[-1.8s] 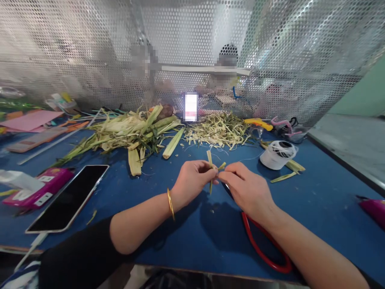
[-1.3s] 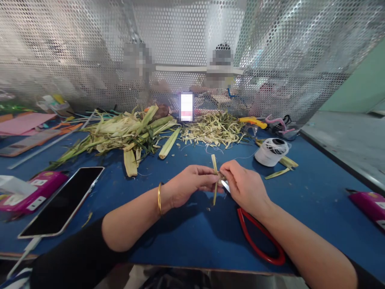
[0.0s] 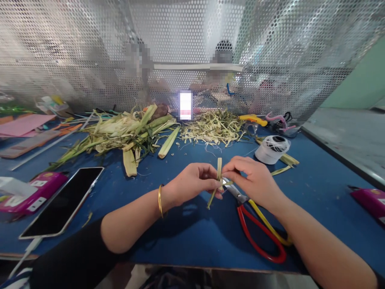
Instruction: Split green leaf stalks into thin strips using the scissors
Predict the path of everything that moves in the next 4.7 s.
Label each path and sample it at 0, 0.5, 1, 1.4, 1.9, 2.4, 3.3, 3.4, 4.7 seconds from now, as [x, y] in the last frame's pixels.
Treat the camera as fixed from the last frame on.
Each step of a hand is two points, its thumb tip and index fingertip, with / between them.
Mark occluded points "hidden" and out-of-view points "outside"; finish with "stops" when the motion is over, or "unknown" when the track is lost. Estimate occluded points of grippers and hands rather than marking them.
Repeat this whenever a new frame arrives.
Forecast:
knotted green leaf strip piece: [218, 178] [209, 163] [221, 179] [210, 166] [214, 166] [220, 175] [212, 188] [208, 184] [196, 191]
left hand: [223, 186]/[219, 184] [213, 167]/[209, 166] [227, 185]/[222, 182] [210, 172]/[209, 171] [217, 172]/[214, 169] [210, 180]/[215, 181] [201, 194]/[202, 194] [197, 193]/[199, 192] [198, 180]/[195, 185]
right hand: [223, 171]/[223, 178] [216, 174]/[216, 180] [223, 171]/[225, 178] [218, 175]/[217, 182] [219, 172]/[220, 179] [225, 171]/[224, 179] [217, 185]/[214, 191] [212, 182]/[209, 187] [206, 189]/[204, 196]

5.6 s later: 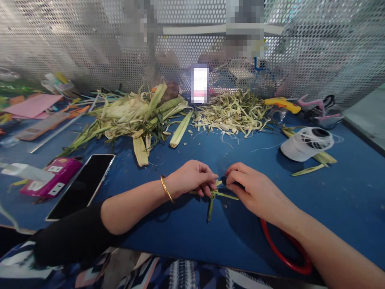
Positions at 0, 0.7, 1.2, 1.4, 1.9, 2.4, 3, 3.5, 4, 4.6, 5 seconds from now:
knotted green leaf strip piece: [214, 193] [215, 195] [214, 195] [214, 194] [215, 193] [214, 188] [215, 189] [215, 186] [215, 186] [216, 180] [211, 176]
left hand: [220, 177]/[216, 185] [221, 188]/[219, 187] [220, 184]/[217, 186] [222, 185]/[218, 185] [220, 180]/[217, 181] [219, 178]/[216, 178] [221, 184]/[217, 181] [212, 176]/[216, 178] [217, 173]/[217, 178] [212, 167]/[211, 171] [206, 166]/[205, 170]
right hand: [231, 183]/[229, 190] [223, 174]/[218, 170] [222, 184]/[217, 185] [221, 183]/[218, 185] [224, 180]/[222, 183] [222, 180]/[222, 184] [224, 180]/[216, 164] [223, 180]/[218, 172] [221, 179]/[215, 179] [225, 173]/[225, 178] [224, 177]/[227, 185]

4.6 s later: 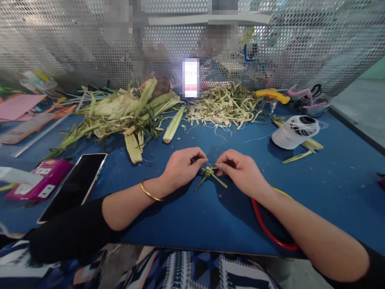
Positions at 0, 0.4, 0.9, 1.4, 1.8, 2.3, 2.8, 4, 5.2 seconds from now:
knotted green leaf strip piece: [209, 172] [205, 168] [208, 170] [209, 174] [208, 174] [208, 173] [214, 155] [204, 162] [201, 161]
left hand: [205, 160]/[204, 164] [199, 159]/[199, 163] [210, 151]/[205, 157] [210, 158]/[206, 164] [209, 159]/[205, 166] [210, 157]/[210, 162] [220, 160]/[217, 154] [212, 159]/[210, 168] [211, 159]/[206, 166]
right hand: [218, 164]/[218, 169] [217, 167]/[220, 175] [217, 164]/[221, 173] [216, 167]/[220, 174] [216, 168]/[219, 174] [211, 167]/[215, 173] [227, 148]/[226, 153] [223, 153]/[222, 146] [235, 157]/[230, 150]

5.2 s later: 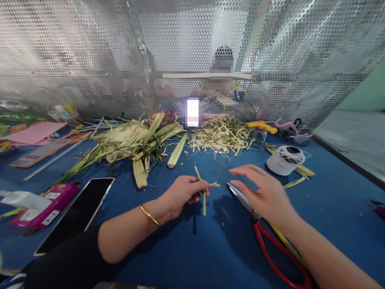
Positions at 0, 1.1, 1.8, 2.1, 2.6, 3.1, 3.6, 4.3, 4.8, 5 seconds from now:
knotted green leaf strip piece: [205, 186] [206, 155] [210, 158] [210, 159] [210, 159] [210, 159] [213, 156] [215, 157] stops
red and yellow scissors: [260, 224] [245, 168] [238, 177] [237, 177] [236, 179] [236, 179] [250, 158] [250, 171] [248, 173] [247, 173]
left hand: [214, 185]/[209, 192] [209, 148]/[207, 152] [211, 152]/[210, 155] [212, 153]/[211, 157] [211, 154]/[210, 157] [211, 154]/[211, 157] [214, 151]/[215, 154] [217, 153]/[217, 158] stops
right hand: [235, 183]/[230, 177] [235, 169]/[231, 160] [228, 179]/[224, 175] [226, 181]/[223, 176] [226, 181]/[226, 183] [227, 180]/[225, 182] [245, 166]/[239, 157] [241, 176]/[235, 170] [236, 180]/[230, 175] [235, 178]/[231, 174]

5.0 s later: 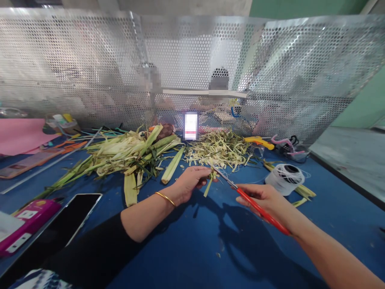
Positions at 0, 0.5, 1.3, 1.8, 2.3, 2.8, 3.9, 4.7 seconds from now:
knotted green leaf strip piece: [212, 175] [213, 171] [200, 157] [202, 160] [207, 164] [206, 165] [204, 167] [213, 174]
red and yellow scissors: [245, 196] [252, 188] [252, 185] [244, 191] [244, 191] [243, 191] [250, 188] [250, 197]
left hand: [213, 172]/[213, 177] [214, 169]/[213, 172] [201, 157]/[200, 155] [200, 157]/[198, 156] [206, 160]/[203, 159] [205, 160]/[203, 159] [206, 161]/[205, 162] [214, 173]/[213, 180]
right hand: [232, 200]/[228, 194] [237, 191]/[236, 179] [241, 191]/[241, 173] [236, 200]/[233, 181] [238, 195]/[233, 181] [236, 197]/[233, 179] [240, 190]/[238, 176] [239, 202]/[231, 188]

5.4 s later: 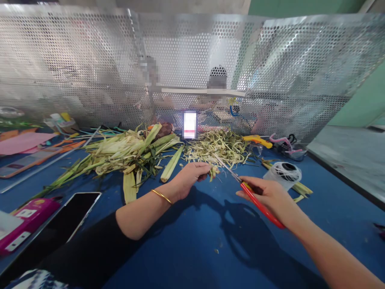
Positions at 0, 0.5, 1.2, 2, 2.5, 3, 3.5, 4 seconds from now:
knotted green leaf strip piece: [212, 170] [214, 165] [224, 176] [223, 179] [224, 177] [223, 177] [221, 177] [225, 182]
red and yellow scissors: [248, 190] [237, 199] [240, 208] stops
left hand: [214, 168]/[212, 177] [218, 168]/[215, 166] [232, 179]/[226, 183] [233, 183]/[226, 190] [236, 182]/[226, 189] [235, 182]/[223, 190] [233, 181]/[223, 190] [224, 172]/[219, 182]
right hand: [238, 192]/[236, 183] [240, 200]/[233, 193] [222, 188]/[225, 199] [222, 191]/[226, 205] [224, 189]/[224, 202] [223, 188]/[223, 203] [224, 189]/[225, 204] [231, 183]/[227, 194]

